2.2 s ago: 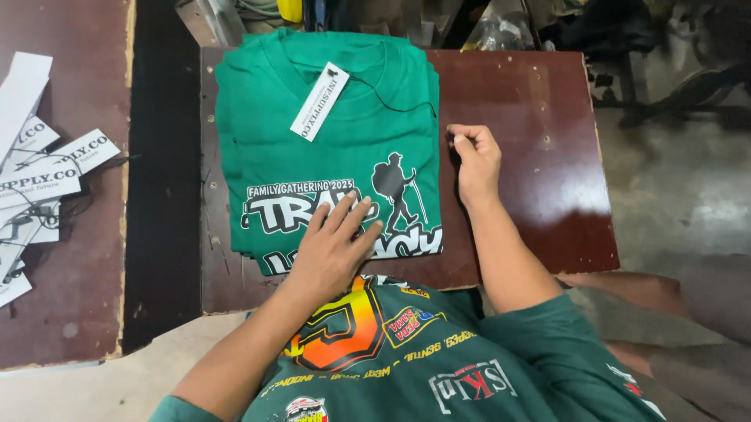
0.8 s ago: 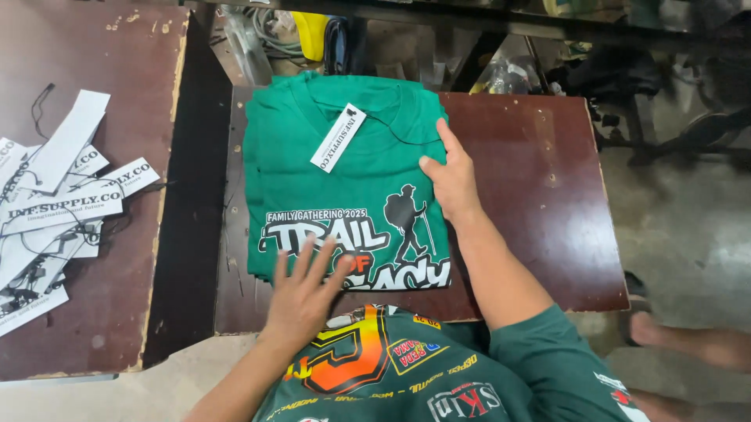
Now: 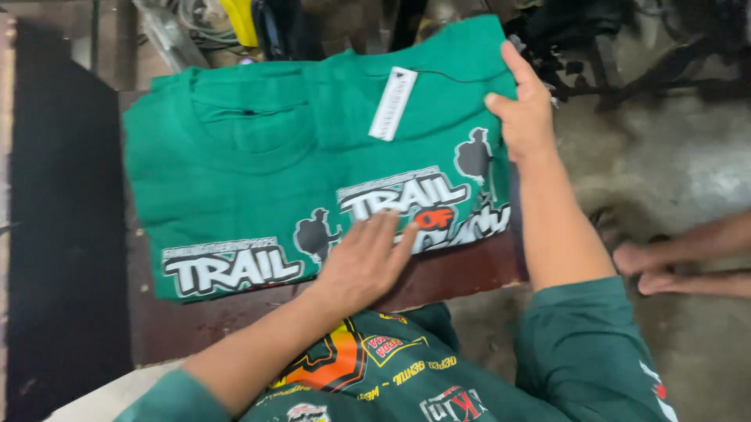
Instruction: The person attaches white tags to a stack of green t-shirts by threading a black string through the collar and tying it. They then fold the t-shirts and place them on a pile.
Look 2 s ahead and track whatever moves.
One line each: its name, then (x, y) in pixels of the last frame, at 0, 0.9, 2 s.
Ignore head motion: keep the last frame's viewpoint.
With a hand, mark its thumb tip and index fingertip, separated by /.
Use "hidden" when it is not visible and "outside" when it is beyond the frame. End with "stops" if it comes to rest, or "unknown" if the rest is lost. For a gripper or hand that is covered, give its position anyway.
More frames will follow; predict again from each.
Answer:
folded green printed t-shirt with tag: (417, 147) (447, 169) (428, 172)
left hand: (395, 248)/(410, 228) (469, 141)/(476, 108) (302, 204)/(270, 158)
right hand: (484, 101)/(502, 51) (471, 164)/(485, 128) (452, 190)/(458, 158)

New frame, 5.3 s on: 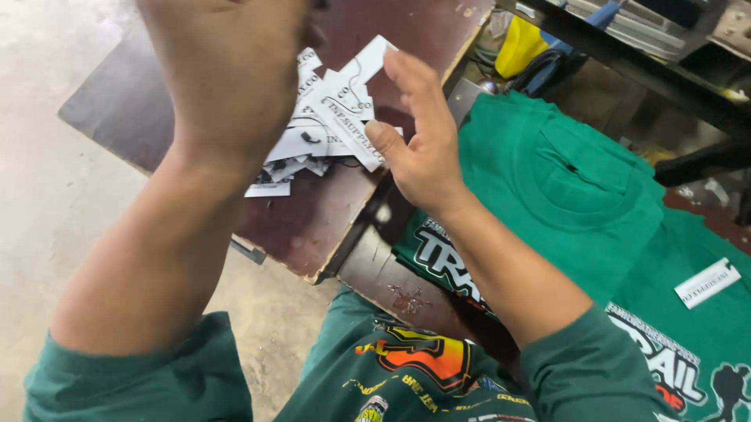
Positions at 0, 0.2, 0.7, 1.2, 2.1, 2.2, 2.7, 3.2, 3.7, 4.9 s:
white hang tag with black string: hidden (546, 45) (469, 158) (470, 167) (464, 164) stops
left hand: outside/(297, 16) (511, 28)/(470, 48) (494, 174)/(482, 177) (570, 231)/(578, 223) (583, 148)/(577, 152) (577, 159)/(572, 160) (573, 152)/(564, 157) (566, 158)/(562, 158) (558, 160)/(555, 161) (561, 155)/(558, 159)
right hand: (370, 124)/(386, 61) (433, 131)/(462, 110) (596, 218)/(587, 210) (580, 227)/(574, 241) (581, 173)/(588, 163) (578, 170)/(582, 167) (588, 164)/(586, 171) (575, 175)/(583, 173) (581, 173)/(586, 177) (587, 173)/(584, 177)

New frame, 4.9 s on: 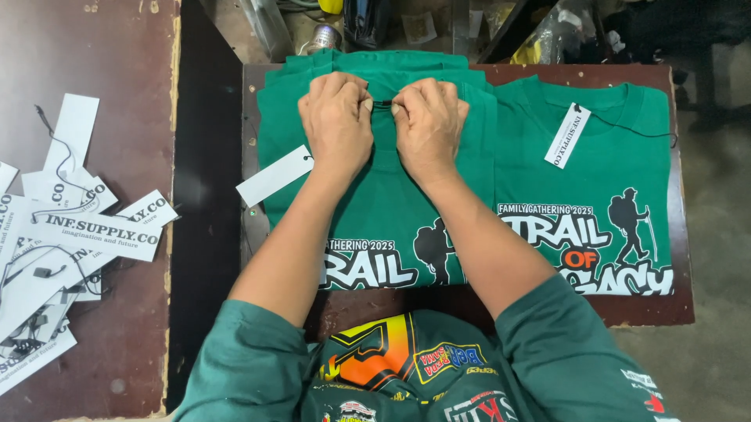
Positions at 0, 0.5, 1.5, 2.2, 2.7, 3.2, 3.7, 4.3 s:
right hand: (397, 107)/(397, 111) (396, 106)/(396, 113) (396, 106)/(396, 109) (396, 107)/(395, 110) (396, 105)/(395, 111) (396, 106)/(395, 112) (395, 106)/(395, 112) (389, 103)/(388, 97)

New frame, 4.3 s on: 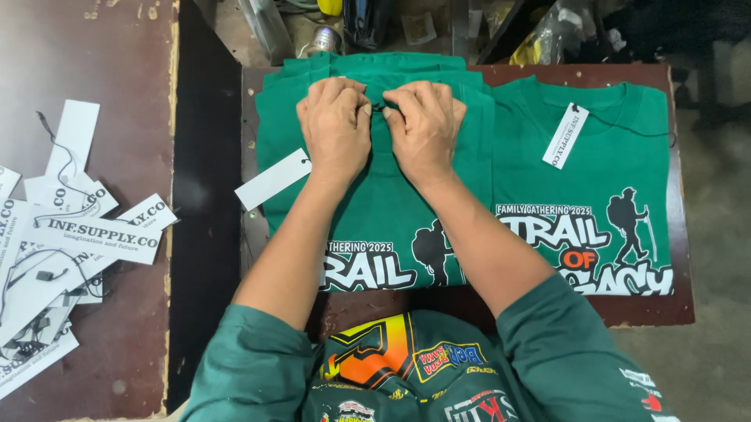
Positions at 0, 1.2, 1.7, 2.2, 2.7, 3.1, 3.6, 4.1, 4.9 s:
right hand: (385, 106)/(385, 100) (385, 111)/(392, 105) (391, 110)/(398, 114) stops

